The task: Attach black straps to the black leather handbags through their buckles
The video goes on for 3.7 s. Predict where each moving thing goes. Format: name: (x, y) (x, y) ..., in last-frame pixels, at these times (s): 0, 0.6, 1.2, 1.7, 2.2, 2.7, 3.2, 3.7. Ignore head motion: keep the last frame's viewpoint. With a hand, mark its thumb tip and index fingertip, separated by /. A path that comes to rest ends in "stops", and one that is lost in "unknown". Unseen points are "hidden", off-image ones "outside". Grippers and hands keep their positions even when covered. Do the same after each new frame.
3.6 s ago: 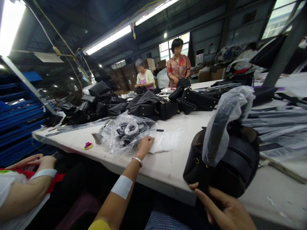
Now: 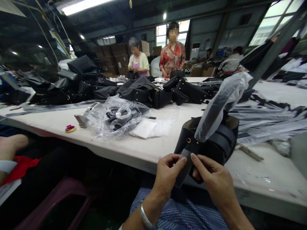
black leather handbag with plastic-wrapped strap: (209, 142) (209, 142) (209, 142) (209, 144) (211, 141) (207, 147) stops
small clear plastic sleeve: (183, 168) (187, 163) (183, 175) (183, 175) (186, 169) (189, 160) (188, 162) (186, 163)
left hand: (187, 157)/(186, 160) (185, 162)/(190, 159) (175, 166)/(181, 164) (180, 187)/(180, 193) (196, 166)/(191, 163) (198, 164)/(185, 158) unknown
right hand: (190, 157)/(189, 159) (190, 157)/(189, 164) (191, 157)/(190, 166) (193, 156)/(189, 164) (195, 162)/(191, 171) outside outside outside

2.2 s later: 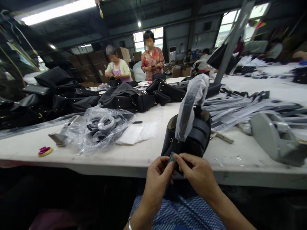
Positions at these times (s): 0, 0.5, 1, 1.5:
black leather handbag with plastic-wrapped strap: (188, 135) (188, 141) stops
small clear plastic sleeve: (170, 166) (174, 157) (172, 159) (171, 160)
right hand: (177, 158)/(176, 167) outside outside (276, 164)/(275, 166)

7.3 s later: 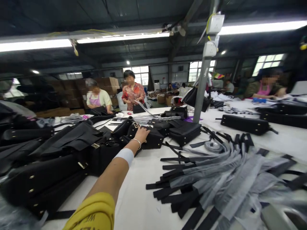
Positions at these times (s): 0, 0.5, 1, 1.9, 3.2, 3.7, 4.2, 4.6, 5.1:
black leather handbag with gold buckles: (146, 136) (149, 136) outside hidden hidden hidden outside outside outside
left hand: (150, 135)/(150, 131) (143, 136)/(144, 137) outside/(90, 208) unknown

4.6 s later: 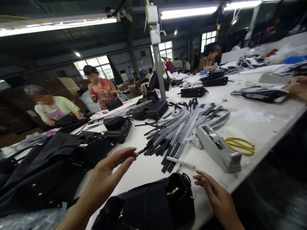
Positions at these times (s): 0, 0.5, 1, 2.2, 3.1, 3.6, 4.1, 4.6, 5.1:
black strap in clear plastic sleeve: hidden hidden (179, 135) outside outside outside outside outside outside
left hand: (134, 157)/(134, 150) (186, 137)/(183, 136) (184, 127)/(182, 129) unknown
right hand: (201, 180)/(195, 172) (199, 188)/(193, 182) (197, 185)/(191, 186) outside outside (171, 215)/(161, 217) outside outside outside

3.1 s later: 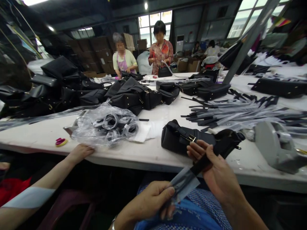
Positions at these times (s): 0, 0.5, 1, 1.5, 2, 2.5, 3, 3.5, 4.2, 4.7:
black strap in clear plastic sleeve: (188, 177) (182, 181) (180, 175) (179, 176) (163, 188) (160, 189) (163, 191) (179, 194) (172, 190) (170, 189)
left hand: (177, 186)/(174, 204) (162, 191)/(161, 210) (149, 183)/(160, 173) (150, 182)/(159, 172) (140, 192)/(146, 182) (138, 193)/(145, 184) (145, 196)/(147, 184) (167, 202)/(169, 197) (156, 193)/(163, 187) (154, 193)/(161, 187)
right hand: (207, 142)/(198, 142) (226, 139)/(215, 139) (221, 166)/(218, 162) (217, 170)/(216, 169) (194, 186)/(195, 183) (191, 188)/(191, 183) (191, 188)/(190, 183) (190, 188)/(187, 184) (198, 186)/(198, 183) (197, 187)/(196, 183)

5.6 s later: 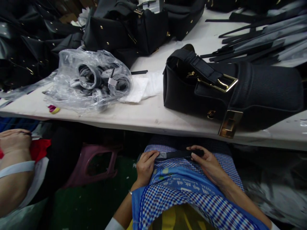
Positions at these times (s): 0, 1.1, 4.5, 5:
black strap in clear plastic sleeve: (168, 155) (176, 161) hidden hidden
left hand: (153, 157)/(159, 153) (166, 158)/(162, 168) unknown
right hand: (191, 153)/(191, 148) (213, 148)/(204, 148) unknown

